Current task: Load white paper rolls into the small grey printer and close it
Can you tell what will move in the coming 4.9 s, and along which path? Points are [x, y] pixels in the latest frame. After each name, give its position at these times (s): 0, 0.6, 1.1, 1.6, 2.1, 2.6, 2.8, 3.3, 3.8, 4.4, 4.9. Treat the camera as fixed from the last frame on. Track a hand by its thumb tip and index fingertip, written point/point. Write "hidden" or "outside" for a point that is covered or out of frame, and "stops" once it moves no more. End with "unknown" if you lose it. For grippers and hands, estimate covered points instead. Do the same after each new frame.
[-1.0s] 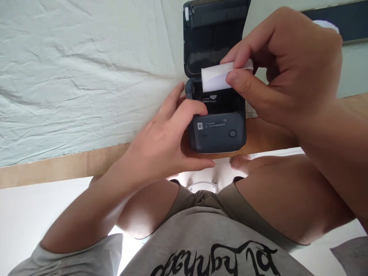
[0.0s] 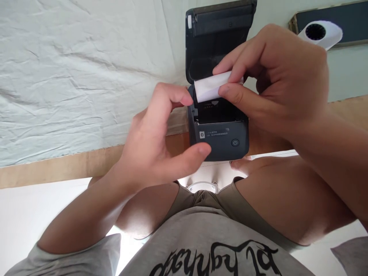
thick white paper roll with narrow core: [217, 87] [214, 114] [222, 127] [222, 127] [222, 127] [222, 127] [222, 127] [222, 127] [222, 127] [219, 109] [217, 109]
right hand: [216, 85]/[223, 88] [219, 127]/[231, 125] [245, 84]/[257, 58] [225, 99]/[220, 77] [219, 111]/[204, 90] [241, 98]/[218, 78] [242, 102]/[218, 79] [242, 105]/[218, 60] [227, 95]/[230, 65] [217, 89]/[221, 90] [216, 108]/[218, 99]

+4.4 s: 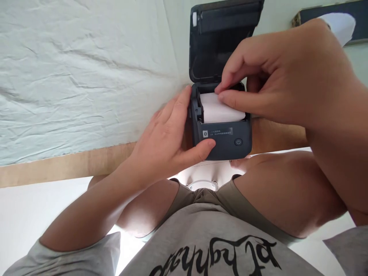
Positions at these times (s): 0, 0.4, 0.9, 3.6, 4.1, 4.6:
thick white paper roll with narrow core: [222, 107] [220, 107] [313, 28] [292, 39] stops
thin white paper roll with wide core: [336, 28] [336, 28] hidden [231, 121] [235, 114] [238, 86]
left hand: [209, 138]/[189, 88] [214, 140]/[196, 90] [190, 142]/[199, 70] [218, 130]/[207, 78] [219, 136]/[245, 90] [228, 128]/[210, 61]
right hand: [220, 87]/[224, 89] [218, 107]/[220, 98] [289, 6]/[252, 31] unknown

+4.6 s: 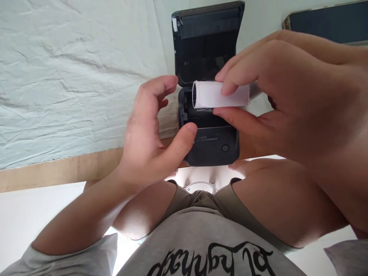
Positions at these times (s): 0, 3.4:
thin white paper roll with wide core: [221, 94] [210, 133]
left hand: [213, 137]/[195, 68] [206, 164]/[188, 104]

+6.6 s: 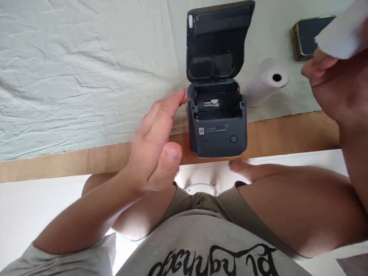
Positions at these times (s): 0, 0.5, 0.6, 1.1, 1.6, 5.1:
thick white paper roll with narrow core: [266, 84] [266, 84] [266, 84] [266, 84] [260, 92] [220, 109]
thin white paper roll with wide core: hidden [340, 37] [308, 56] [311, 56] [315, 56] [315, 56]
left hand: [172, 155]/[193, 90] [206, 144]/[222, 113] [211, 150]/[224, 115] [206, 146]/[214, 109] [212, 150]/[207, 99] [208, 140]/[196, 88]

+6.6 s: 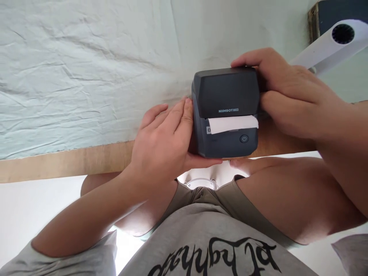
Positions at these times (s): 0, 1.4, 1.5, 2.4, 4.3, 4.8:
thick white paper roll with narrow core: [232, 123] [232, 123] [232, 123] [333, 50] hidden hidden
thin white paper roll with wide core: [326, 50] hidden hidden hidden [276, 78] [233, 79]
left hand: [226, 166]/[204, 104] [211, 140]/[197, 98] [211, 140]/[197, 97] [209, 142]/[195, 102] [207, 141]/[193, 102] [215, 148]/[195, 101]
right hand: [256, 98]/[223, 70] [272, 39]/[268, 39] [253, 59]/[257, 58] [305, 61]/[286, 43] [281, 82]/[260, 63] [241, 86]/[237, 83]

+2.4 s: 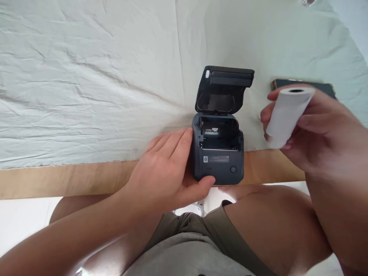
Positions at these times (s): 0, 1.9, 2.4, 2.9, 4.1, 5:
thick white paper roll with narrow core: [287, 117] hidden hidden hidden [258, 121] [258, 121]
thin white paper roll with wide core: hidden [255, 130] [226, 122] [222, 141] [225, 154] [225, 154]
left hand: [205, 169]/[195, 132] [203, 168]/[193, 132] [210, 175]/[194, 131] [208, 165]/[199, 133] [217, 175]/[216, 131] [215, 177]/[213, 125]
right hand: [273, 119]/[261, 104] [259, 133]/[245, 118] [231, 127]/[229, 126] [232, 147]/[234, 149] [228, 140]/[265, 168] [233, 132]/[253, 160]

